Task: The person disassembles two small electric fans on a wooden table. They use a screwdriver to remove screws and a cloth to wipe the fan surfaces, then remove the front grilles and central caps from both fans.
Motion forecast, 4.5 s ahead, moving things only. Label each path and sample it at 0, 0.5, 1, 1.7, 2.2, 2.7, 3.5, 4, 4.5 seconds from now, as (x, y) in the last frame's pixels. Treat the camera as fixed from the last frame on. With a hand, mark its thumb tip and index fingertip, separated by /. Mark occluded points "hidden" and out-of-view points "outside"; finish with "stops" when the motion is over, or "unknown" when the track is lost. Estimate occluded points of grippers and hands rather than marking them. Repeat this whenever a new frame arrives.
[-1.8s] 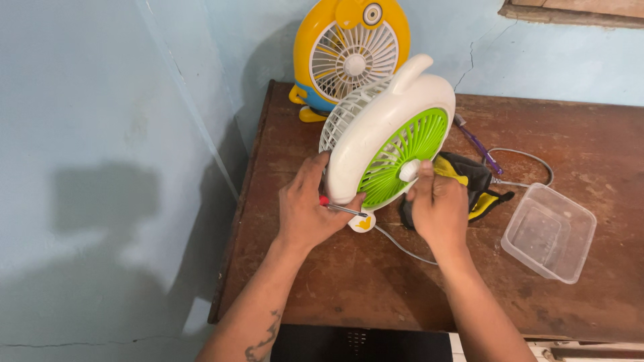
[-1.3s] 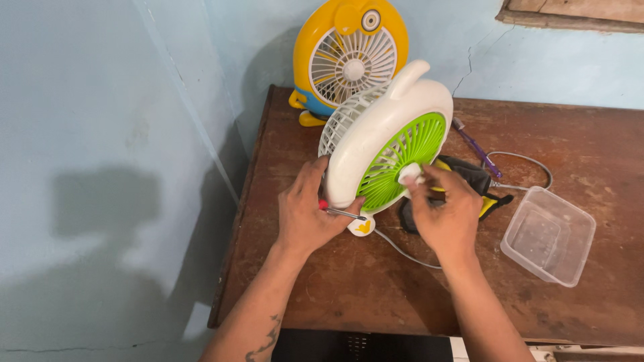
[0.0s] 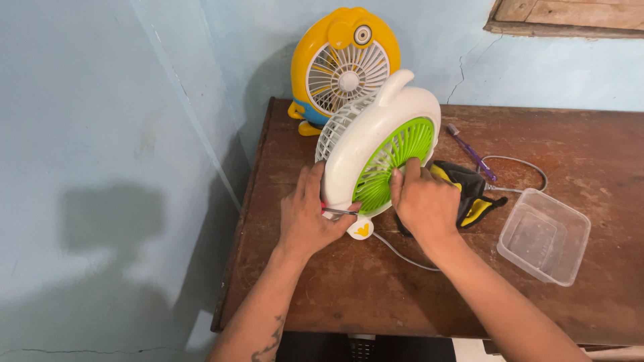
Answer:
white and green desk fan: (379, 153) (379, 156) (376, 152) (374, 150) (373, 150) (373, 151) (373, 150) (371, 144) (369, 142)
red-handled screwdriver: (332, 210) (330, 210) (330, 207) (328, 201) (329, 199) (327, 200) (324, 200) stops
white round fan cap: (402, 173) (402, 178) (398, 173) (393, 170) (391, 170) (391, 172) (393, 172) (393, 164) (390, 163)
left hand: (358, 210)/(322, 163) (357, 209)/(322, 163) (354, 207)/(322, 160) (353, 202)/(322, 152) (353, 202)/(322, 150) stops
right hand: (396, 171)/(411, 176) (393, 180)/(411, 177) (392, 177)/(407, 169) (387, 170)/(404, 170) (387, 176)/(405, 166) (402, 166)/(408, 179) (402, 159)/(406, 178) (391, 163)/(399, 171) (384, 168)/(402, 158)

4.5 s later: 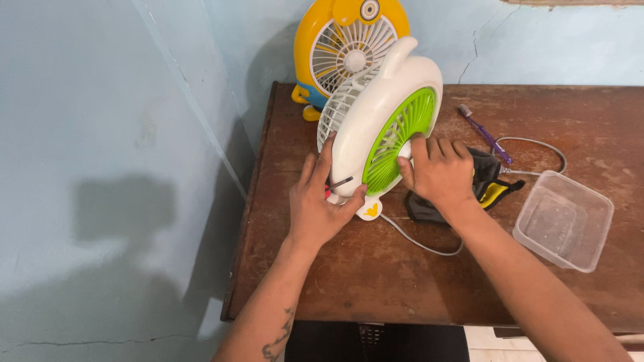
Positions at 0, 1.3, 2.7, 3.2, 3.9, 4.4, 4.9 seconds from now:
white and green desk fan: (382, 128) (374, 127) (371, 126) (375, 116) (387, 126) (377, 129) (374, 120)
red-handled screwdriver: (333, 187) (344, 197) (343, 195) (349, 195) (300, 178) (308, 146) (318, 111)
yellow and gray cloth: (471, 185) (471, 185) (471, 185) (471, 185) (475, 177) (388, 101) (414, 70)
white round fan cap: (406, 150) (401, 145) (402, 143) (410, 127) (394, 153) stops
left hand: (363, 188)/(332, 132) (369, 192)/(334, 137) (373, 194)/(346, 145) (373, 196)/(351, 141) (329, 180)/(316, 129) (353, 138)/(343, 90) (348, 136)/(355, 71)
right hand: (398, 155)/(418, 143) (412, 129)/(409, 154) (417, 120)/(413, 137) (410, 124)/(407, 130) (480, 168)/(481, 147) (389, 124)/(379, 105) (404, 95)/(428, 48)

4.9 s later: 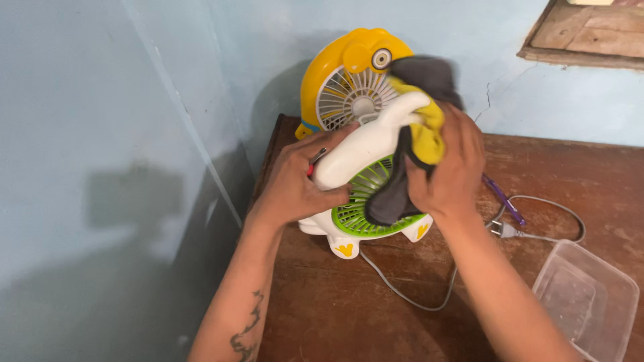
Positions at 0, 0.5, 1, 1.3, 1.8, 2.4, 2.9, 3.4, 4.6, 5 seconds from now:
white and green desk fan: (374, 177) (377, 174) (381, 188) (381, 193) (381, 181) (397, 174) (391, 173) (380, 176) stops
red-handled screwdriver: (314, 163) (307, 161) (298, 179) (299, 194) (291, 202) (292, 218) (292, 217) (290, 243) (325, 297) (357, 300)
yellow and gray cloth: (421, 131) (439, 134) (459, 169) (480, 154) (375, 149) (354, 190) (348, 176) (344, 199) (404, 325) (389, 347)
left hand: (346, 191)/(357, 125) (340, 191)/(352, 124) (347, 197)/(335, 138) (331, 194)/(321, 144) (314, 219)/(309, 176) (312, 227)/(326, 203) (319, 226)/(315, 183) (332, 252)/(300, 194) (331, 314)/(337, 279) (352, 350)/(342, 314)
right hand: (409, 152)/(437, 106) (457, 127)/(450, 122) (465, 156)/(468, 147) (493, 137)/(486, 128) (324, 144)/(329, 123) (306, 219)/(305, 190) (325, 204)/(312, 155) (347, 279)/(311, 209) (458, 276)/(485, 251) outside/(449, 332)

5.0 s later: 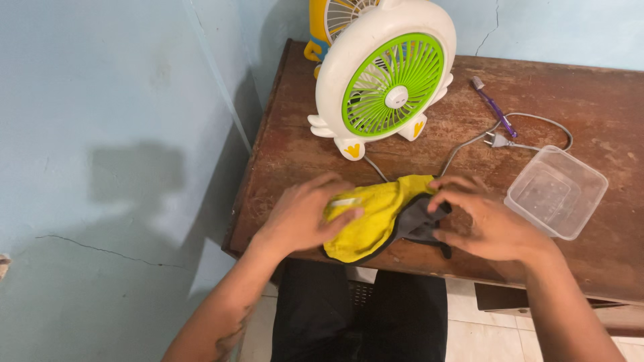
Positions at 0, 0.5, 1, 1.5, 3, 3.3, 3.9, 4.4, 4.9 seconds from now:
white and green desk fan: (384, 72) (384, 72) (383, 70) (389, 74) (418, 79) (422, 75) (417, 75) stops
red-handled screwdriver: (361, 173) (398, 171) (349, 35) (330, 44) (371, 75) (372, 75) (370, 75) (368, 70) (370, 62)
yellow and gray cloth: (384, 215) (398, 218) (450, 3) (488, 12) (449, 21) (475, 18) (476, 22) (445, 45) (465, 29)
left hand: (355, 213)/(347, 192) (422, 189)/(428, 166) (375, 71)/(362, 12) (355, 75)/(358, 23) (394, 63)/(403, 17) (399, 61)/(405, 14) (398, 67)/(402, 19) (392, 55)/(395, 19) (393, 63)/(397, 10)
right hand: (438, 238)/(434, 212) (405, 213)/(401, 198) (421, 37)/outside (490, 26)/outside (443, 52)/(450, 15) (476, 33)/outside (473, 45)/(486, 7) (414, 70)/(432, 46) (462, 70)/(468, 22)

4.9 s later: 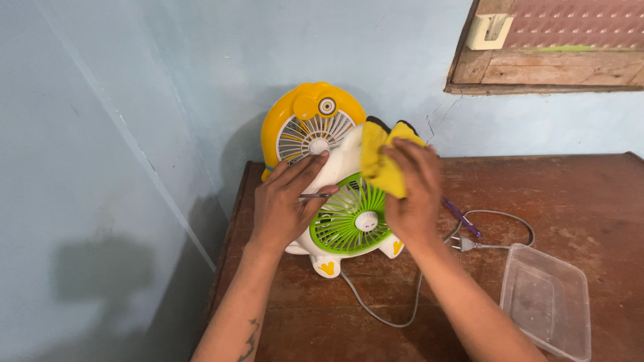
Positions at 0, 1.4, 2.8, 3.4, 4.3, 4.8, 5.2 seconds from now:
red-handled screwdriver: (310, 196) (275, 197) (281, 264) (288, 261) (294, 262) (291, 262) (296, 257)
yellow and gray cloth: (390, 156) (332, 228) (336, 267) (335, 264) (357, 276) (383, 289) (352, 278)
left hand: (333, 192)/(325, 152) (305, 191)/(320, 170) (288, 252)/(304, 224) (294, 255)/(309, 225) (321, 269)/(313, 233) (319, 262)/(312, 228) (317, 253)/(304, 220)
right hand: (398, 187)/(391, 152) (329, 260)/(306, 242) (332, 285)/(315, 262) (330, 285)/(315, 261) (346, 295)/(331, 271) (373, 317)/(351, 290) (350, 306)/(329, 275)

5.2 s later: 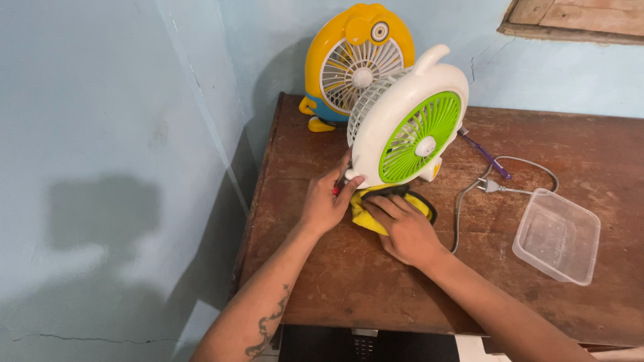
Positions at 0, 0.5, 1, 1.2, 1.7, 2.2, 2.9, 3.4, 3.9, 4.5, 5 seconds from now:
red-handled screwdriver: (340, 181) (342, 177) (341, 180) (340, 180) (336, 172) (344, 177) (354, 185) (356, 185) (344, 175) (348, 182) (348, 183)
yellow and gray cloth: (387, 209) (389, 205) (390, 205) (391, 208) (402, 193) (400, 197) (414, 192) (440, 185) (469, 185) (447, 198) (441, 195)
left hand: (362, 179)/(352, 146) (362, 174)/(351, 145) (362, 173)/(352, 143) (360, 173)/(351, 143) (349, 163)/(340, 134) (364, 179)/(339, 149) (373, 184)/(331, 149) (375, 186)/(333, 150) (363, 179)/(325, 134) (365, 184)/(319, 129) (360, 186)/(320, 132)
right hand: (382, 235)/(366, 205) (383, 226)/(366, 197) (374, 230)/(360, 201) (370, 226)/(363, 203) (399, 209)/(392, 191) (389, 213)/(385, 189) (402, 206)/(391, 181) (424, 190)/(424, 169) (477, 176)/(499, 159) (415, 205)/(409, 186) (419, 200)/(412, 181)

